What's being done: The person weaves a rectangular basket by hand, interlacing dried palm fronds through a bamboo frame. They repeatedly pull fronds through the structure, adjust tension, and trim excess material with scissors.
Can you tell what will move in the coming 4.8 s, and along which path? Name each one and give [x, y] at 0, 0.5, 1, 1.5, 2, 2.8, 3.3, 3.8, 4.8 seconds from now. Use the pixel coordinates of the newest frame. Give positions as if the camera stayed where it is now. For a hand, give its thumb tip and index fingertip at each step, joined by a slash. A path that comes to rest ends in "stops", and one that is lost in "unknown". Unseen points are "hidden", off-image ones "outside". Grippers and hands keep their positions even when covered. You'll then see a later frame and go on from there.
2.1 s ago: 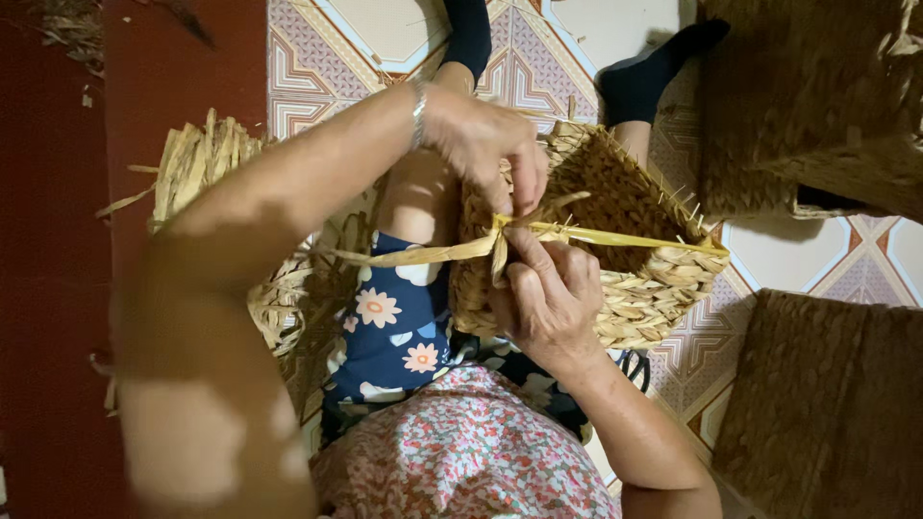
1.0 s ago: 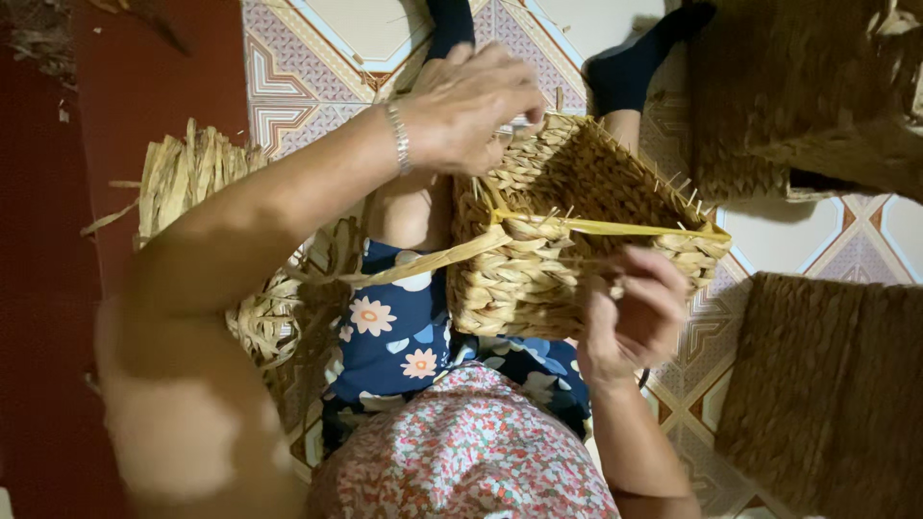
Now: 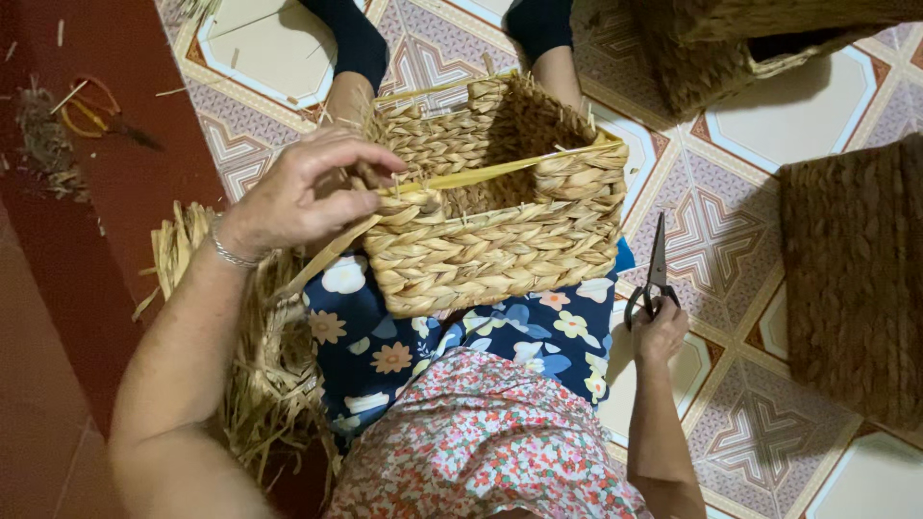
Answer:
rectangular woven basket: [493, 195] [477, 198] [442, 198] [435, 193] [442, 192] [458, 198] [486, 188] stops
black-handled scissors: [655, 278] [692, 288] [519, 254] [504, 254] [529, 244] [638, 308] [573, 328] stops
long dried frond strip: [320, 259] hidden hidden hidden hidden [346, 274] stops
left hand: [379, 193]/[393, 172] [382, 213]/[375, 206] [372, 225]/[361, 220] [372, 220]/[361, 213] [375, 220]/[362, 213] [366, 173]/[401, 173] [394, 167]/[399, 163] [384, 173]/[397, 180] [361, 168]/[358, 180]
right hand: [639, 299]/[660, 288] [692, 281]/[690, 275] [560, 302]/[574, 206] [556, 292]/[554, 211] [582, 251]/[564, 190] [628, 311]/[661, 297] [632, 258]/[651, 221] [585, 255]/[639, 213] [586, 257]/[644, 208]

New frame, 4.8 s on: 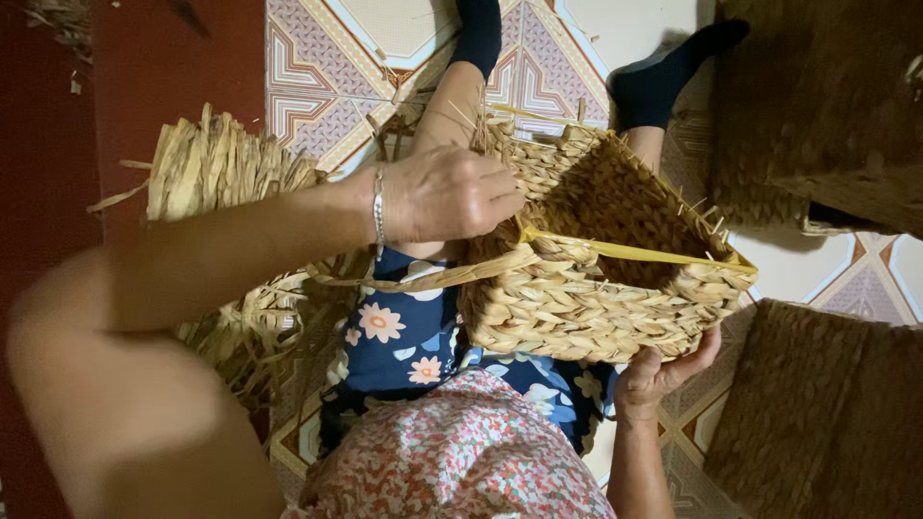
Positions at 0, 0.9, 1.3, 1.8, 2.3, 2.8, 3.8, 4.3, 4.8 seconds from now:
rectangular woven basket: [598, 248] [604, 261] [587, 251] [565, 257] [557, 261] [563, 255] [594, 259] [605, 261] [609, 263]
long dried frond strip: [440, 278] [440, 278] [440, 278] [440, 278] [440, 278] [440, 278] [440, 278] [440, 278] [508, 256]
short dried frond strip: [516, 223] [481, 246] [458, 234] [431, 207] stops
dried frond strip: hidden hidden hidden hidden hidden [249, 204] [242, 128] [369, 246] [454, 231]
left hand: [494, 187]/[489, 198] [470, 244]/[437, 253] [445, 232]/[432, 232] [208, 191]/[220, 206] [296, 193]/[294, 192] [275, 182]/[272, 166] [267, 107]/[250, 88] [512, 246]/[519, 234] [484, 289]/[487, 270]
right hand: [652, 349]/[715, 325] [565, 272]/[591, 234] [549, 218]/[562, 238] [566, 225]/[570, 217] [561, 227]/[567, 216] [561, 225]/[566, 212] [568, 235]/[566, 198] [572, 234]/[563, 206] [548, 237]/[551, 213]

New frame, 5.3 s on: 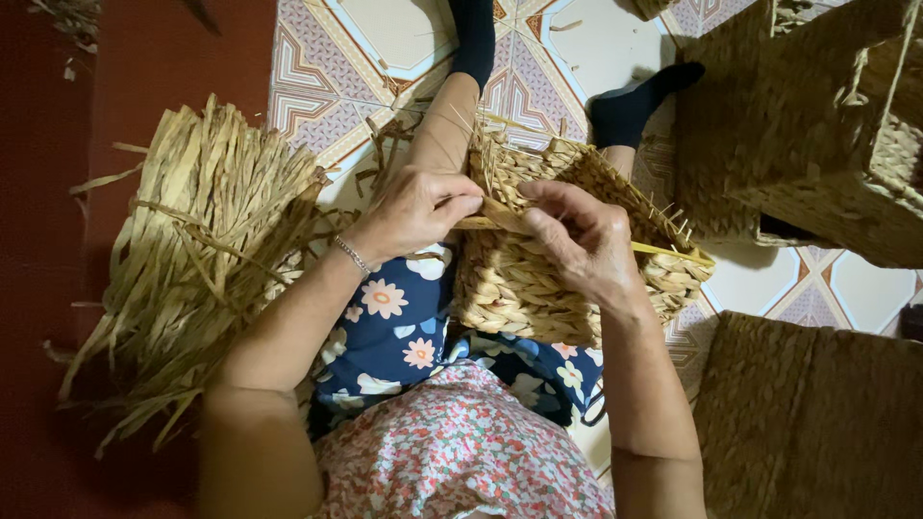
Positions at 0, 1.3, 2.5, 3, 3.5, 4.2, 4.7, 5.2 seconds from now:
rectangular woven basket: [580, 245] [504, 220] [507, 228] [521, 226] [511, 225] [517, 224] [511, 227] [519, 226]
long dried frond strip: [469, 223] [449, 297] [428, 362] [434, 372] [426, 351] [461, 267] [468, 272] [448, 251]
short dried frond strip: [490, 209] [501, 212] [516, 132] [521, 220] [562, 235] hidden hidden hidden
dried frond strip: [454, 209] [485, 214] [509, 122] [509, 223] [558, 235] hidden hidden hidden
left hand: [477, 196]/[477, 192] [405, 213]/[377, 168] [586, 238]/[576, 240] [595, 277]/[615, 260] [545, 241]/[567, 225] [573, 247]/[592, 221] [587, 244]/[589, 233] [577, 262]/[593, 246]
right hand: [526, 216]/[527, 189] [644, 231]/[653, 214] [623, 244]/[634, 235] [612, 245]/[622, 235] [617, 233]/[633, 225] [607, 253]/[615, 234] [618, 244]/[629, 232] [600, 251]/[606, 237]

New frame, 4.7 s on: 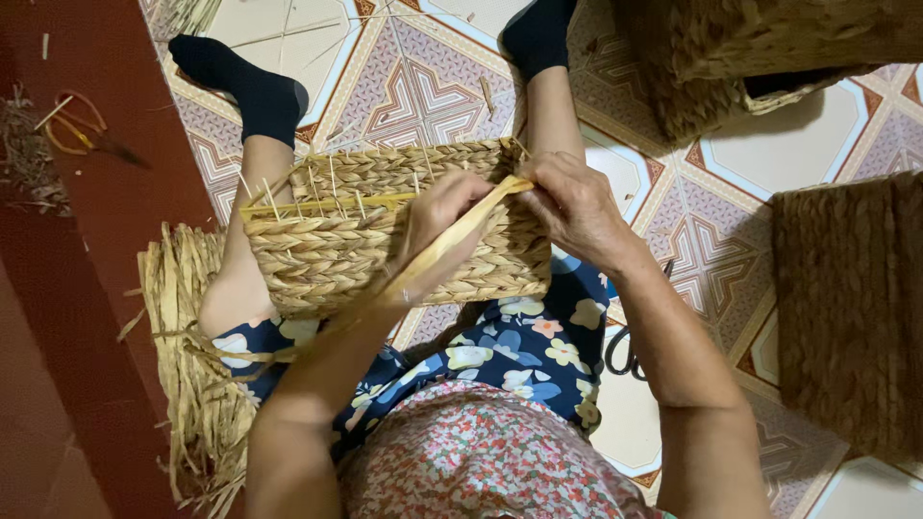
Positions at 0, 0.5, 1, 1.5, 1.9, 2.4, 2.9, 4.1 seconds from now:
long dried frond strip: [397, 281] [365, 272] [338, 318] [348, 202] [359, 202] [355, 203] [345, 259] hidden
dried frond strip: hidden hidden hidden hidden hidden hidden [444, 253] [359, 206]
left hand: [496, 204]/[492, 193] [478, 234]/[482, 213] [468, 241]/[451, 215] [437, 205]/[437, 196] [468, 192]/[461, 157] [469, 233]/[470, 217] [413, 231]/[417, 209] [447, 179]/[434, 181]
right hand: [521, 193]/[521, 178] [508, 208]/[502, 192] [498, 185]/[504, 151] [489, 201]/[485, 185] [493, 197]/[490, 185] [479, 193]/[477, 185] [466, 180]/[480, 168] [470, 196]/[466, 188]

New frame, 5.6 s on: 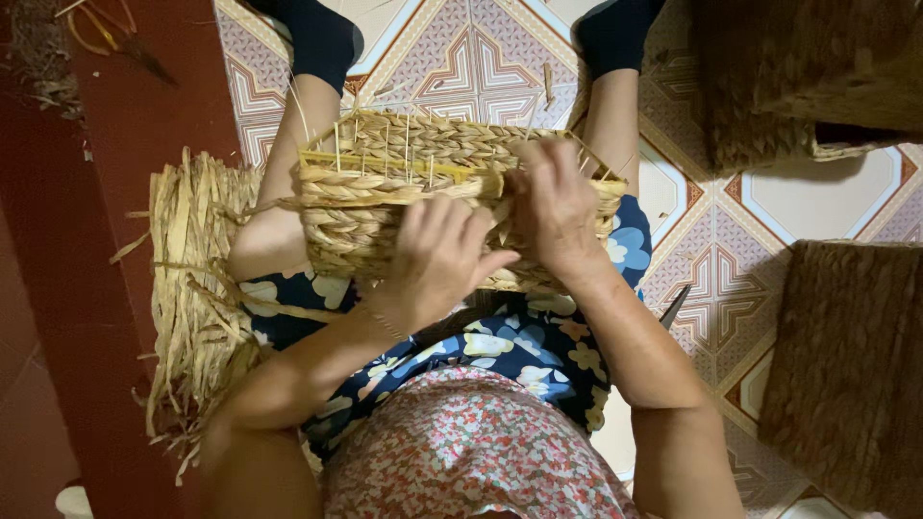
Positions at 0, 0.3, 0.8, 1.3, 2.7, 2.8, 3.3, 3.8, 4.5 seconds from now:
rectangular woven basket: [459, 202] [450, 205] [454, 207] [456, 204] [444, 211] [445, 212] [439, 215] [446, 186] [462, 203]
dried frond strip: [361, 203] [354, 204] [390, 192] [330, 226] [382, 220] [383, 222] [372, 227] hidden hidden
wide dried frond strip: hidden hidden hidden hidden [176, 248] [186, 252] [165, 240] [269, 200] [332, 196]
left hand: [503, 254]/[474, 215] [471, 205]/[473, 200] [459, 195]/[463, 192] [489, 226]/[490, 217] [157, 231]/[171, 232] [179, 234]/[186, 230] [178, 190]/[171, 174] [459, 184]/[448, 172] [483, 203]/[486, 184]
right hand: [511, 174]/[521, 143] [506, 207]/[495, 184] [512, 193]/[513, 185] [495, 179]/[494, 174] [505, 167]/[522, 169] [503, 166]/[520, 167] [493, 166]/[500, 163] [505, 184]/[502, 178] [504, 171]/[514, 159]

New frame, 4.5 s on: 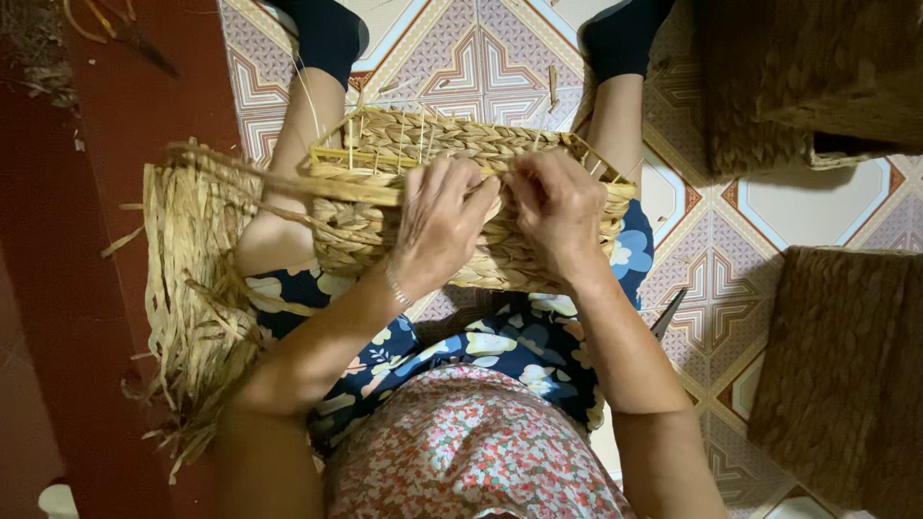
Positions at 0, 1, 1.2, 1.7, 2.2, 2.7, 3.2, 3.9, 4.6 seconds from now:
rectangular woven basket: [467, 202] [474, 200] [476, 203] [475, 199] [474, 210] [470, 211] [470, 218] [472, 212] [488, 220]
wide dried frond strip: [339, 189] [387, 218] [335, 224] [342, 233] [377, 238] [374, 233] stops
left hand: [488, 203]/[493, 184] [288, 127]/[297, 114] [472, 211]/[474, 189] [476, 246]/[490, 216] [457, 149]/[467, 145] [486, 201]/[498, 202] [376, 101]/[374, 85] [422, 165]/[420, 163] [403, 187]/[397, 176]
right hand: [511, 172]/[523, 160] [506, 223]/[494, 190] [506, 231]/[497, 199] [500, 224]/[497, 184] [494, 229]/[495, 192] [495, 225]/[492, 192] [509, 218]/[520, 194] [651, 238]/[661, 233] [638, 231]/[641, 230]

